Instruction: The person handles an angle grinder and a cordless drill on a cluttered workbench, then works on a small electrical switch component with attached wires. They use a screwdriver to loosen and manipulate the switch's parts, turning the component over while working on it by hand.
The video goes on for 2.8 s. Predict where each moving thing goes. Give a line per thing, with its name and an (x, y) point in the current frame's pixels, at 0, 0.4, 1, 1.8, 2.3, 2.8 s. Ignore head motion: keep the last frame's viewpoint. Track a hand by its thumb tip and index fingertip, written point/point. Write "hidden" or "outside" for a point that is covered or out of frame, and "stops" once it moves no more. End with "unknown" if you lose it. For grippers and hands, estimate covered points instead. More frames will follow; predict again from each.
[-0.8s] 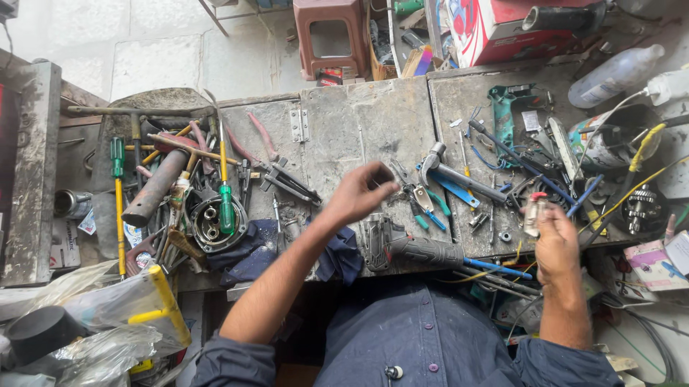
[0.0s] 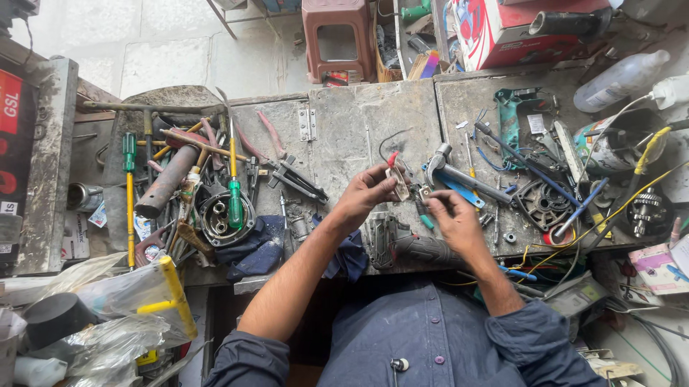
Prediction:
left hand: (394, 180)/(404, 172) (385, 168)/(397, 169) (395, 173)/(411, 175) (398, 179)/(412, 175) stops
right hand: (433, 201)/(430, 197) (437, 224)/(441, 208) (434, 206)/(428, 205) (421, 211)/(412, 219) (418, 208)/(411, 219) (420, 202)/(425, 201)

